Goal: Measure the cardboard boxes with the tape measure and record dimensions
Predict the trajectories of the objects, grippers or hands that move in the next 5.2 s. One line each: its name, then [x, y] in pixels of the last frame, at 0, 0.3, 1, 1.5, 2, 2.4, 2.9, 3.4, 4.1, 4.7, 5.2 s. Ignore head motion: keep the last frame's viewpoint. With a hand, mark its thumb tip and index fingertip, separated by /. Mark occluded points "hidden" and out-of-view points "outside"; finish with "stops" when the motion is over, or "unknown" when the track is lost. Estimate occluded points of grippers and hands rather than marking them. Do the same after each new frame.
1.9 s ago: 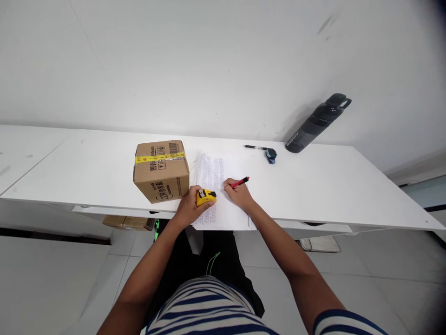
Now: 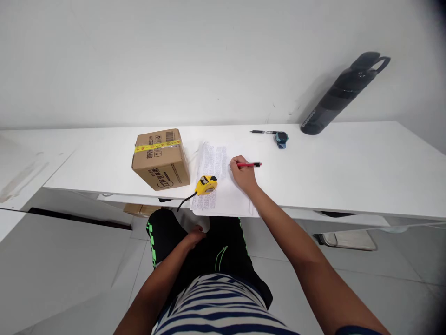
small cardboard box with yellow tape: [161, 159] [161, 159] [161, 159] [161, 159] [161, 159] [169, 171] [173, 172] [169, 164] [167, 176] [165, 186] [165, 178]
yellow tape measure: [206, 184] [206, 184] [204, 180] [177, 187] [148, 143] [145, 143] [154, 140] [201, 141] [157, 128] [157, 150] [192, 162]
red pen: [247, 165] [234, 167] [232, 174] stops
right hand: [232, 162]/[231, 165] [242, 162]/[238, 156] [214, 195]/[212, 167] [158, 227]/[159, 169] [118, 162]/[119, 138] [125, 158]/[121, 142] [139, 152]/[135, 140] [184, 153]/[185, 142] [140, 136]/[143, 122] [141, 158]/[142, 146] [170, 173]/[171, 159]

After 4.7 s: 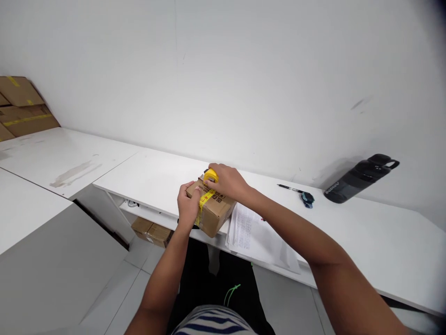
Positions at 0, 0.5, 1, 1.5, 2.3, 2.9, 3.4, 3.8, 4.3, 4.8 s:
small cardboard box with yellow tape: [212, 208] [213, 201] [213, 202] [217, 202] [206, 192] [199, 188] [212, 196] [215, 205] [219, 199] [216, 199]
yellow tape measure: [210, 177] [240, 194] [247, 200] [268, 179] [223, 166] [221, 208] [219, 173] [202, 172] [253, 192] [231, 178]
left hand: [199, 187]/[195, 183] [199, 188]/[196, 183] [199, 187]/[196, 183] [199, 183]/[197, 179] [201, 189]/[187, 184] [182, 190]/[174, 180] [202, 190]/[196, 175] [201, 188]/[204, 185] [200, 187]/[201, 179] [196, 186]/[196, 178]
right hand: [209, 181]/[210, 172] [234, 199]/[234, 188] [240, 204]/[241, 194] [261, 175]/[269, 169] [218, 165]/[225, 156] [220, 199]/[218, 201] [211, 177]/[213, 164] [198, 176]/[199, 167] [248, 198]/[244, 187] [225, 184]/[225, 171]

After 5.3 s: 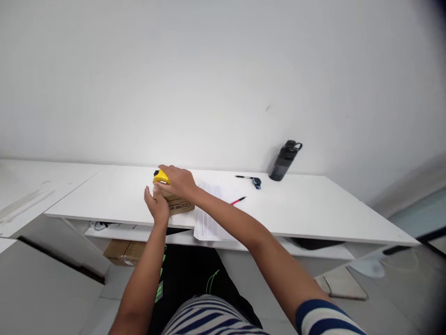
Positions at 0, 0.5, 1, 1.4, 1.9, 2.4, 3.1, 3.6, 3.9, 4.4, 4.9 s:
small cardboard box with yellow tape: [177, 199] [179, 186] stops
yellow tape measure: [161, 177] [177, 170] [177, 170] [177, 170] [177, 170] [177, 170] [177, 170] [177, 170] [177, 170] [177, 170] [176, 175]
red pen: [238, 200] [238, 200] [234, 204] [241, 199] [239, 204] [239, 204] [240, 203] [240, 202] [240, 201] [232, 199] [198, 196]
left hand: [155, 188]/[148, 185] [160, 182]/[157, 177] [218, 220]/[215, 205] [218, 223]/[213, 209] unknown
right hand: [156, 181]/[159, 166] [190, 157]/[191, 158] [244, 203]/[239, 200] [229, 193]/[232, 198] [225, 201]/[228, 210] [226, 201]/[232, 211] [226, 202]/[230, 211] [227, 201]/[230, 211] [228, 201]/[231, 210] [233, 196]/[229, 193] [175, 169]/[184, 175]

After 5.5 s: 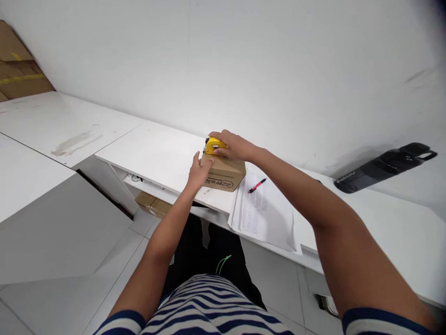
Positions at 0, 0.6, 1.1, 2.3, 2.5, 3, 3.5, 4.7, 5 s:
small cardboard box with yellow tape: [224, 170] [222, 164] [223, 171] [219, 168] [218, 167] [217, 166] [210, 179] [216, 178] [216, 178]
yellow tape measure: [215, 146] [258, 155] [228, 140] [251, 170] [249, 169] [253, 153] [240, 151] [260, 167] [256, 165]
left hand: [212, 159]/[200, 152] [210, 157]/[203, 147] [213, 163]/[193, 152] [209, 161]/[199, 153] [208, 160]/[198, 153] [203, 162]/[193, 155] [184, 169]/[188, 164] [204, 171]/[195, 156] [203, 169]/[195, 156]
right hand: [216, 151]/[208, 138] [259, 161]/[254, 144] [227, 139]/[228, 128] [248, 174]/[245, 161] [248, 175]/[245, 162] [253, 158]/[257, 143] [241, 152]/[246, 140] [263, 175]/[260, 155] [258, 173]/[257, 151]

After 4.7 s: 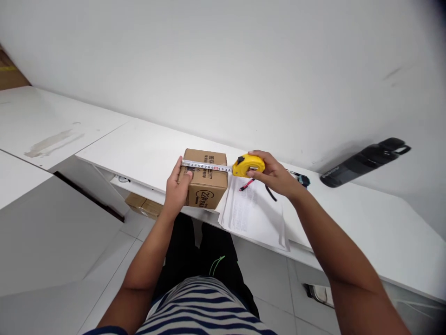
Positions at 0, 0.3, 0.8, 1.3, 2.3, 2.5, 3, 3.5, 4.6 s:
small cardboard box with yellow tape: [205, 178] [205, 178] [204, 165] [208, 166] [207, 162] [208, 162] [207, 163] stops
yellow tape measure: [248, 166] [244, 163] [209, 134] [208, 140] stops
red pen: [247, 184] [247, 184] [251, 182] [254, 181] [285, 206] [282, 204] stops
left hand: [191, 171]/[183, 156] [191, 169]/[182, 155] [193, 151]/[183, 140] [193, 153]/[192, 143] [191, 150]/[189, 143] [193, 151]/[190, 144] [193, 152]/[192, 144] stops
right hand: [251, 174]/[248, 154] [246, 172]/[245, 149] [210, 145]/[206, 130] [262, 178]/[252, 167] [263, 196]/[258, 199] [262, 196]/[265, 208] [262, 197]/[262, 209] stops

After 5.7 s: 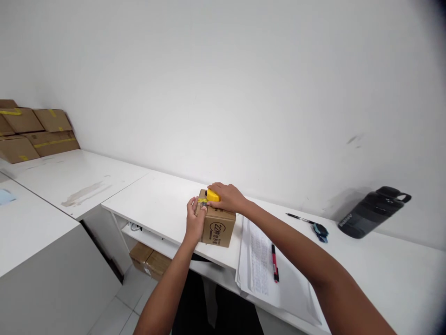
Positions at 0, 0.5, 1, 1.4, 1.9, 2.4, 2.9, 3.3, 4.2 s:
small cardboard box with yellow tape: [217, 221] [218, 225] [220, 218] [216, 216] [212, 224] [212, 223] [210, 221] [203, 227] [216, 234]
yellow tape measure: [213, 195] [205, 194] [261, 210] [247, 192] [207, 186] [230, 205] [244, 212] [243, 209] [199, 206]
left hand: [206, 207]/[197, 199] [205, 208]/[200, 198] [206, 207]/[203, 198] [205, 210]/[195, 200] [193, 204]/[190, 200] [196, 206]/[196, 207] [194, 206]/[194, 207] [177, 222]/[183, 219] [201, 224]/[191, 209]
right hand: [210, 202]/[208, 188] [200, 189]/[198, 192] [258, 201]/[251, 202] [245, 188]/[240, 186] [203, 180]/[205, 189] [223, 198]/[222, 202] [242, 203]/[238, 205] [249, 199]/[238, 203] [195, 203]/[192, 206]

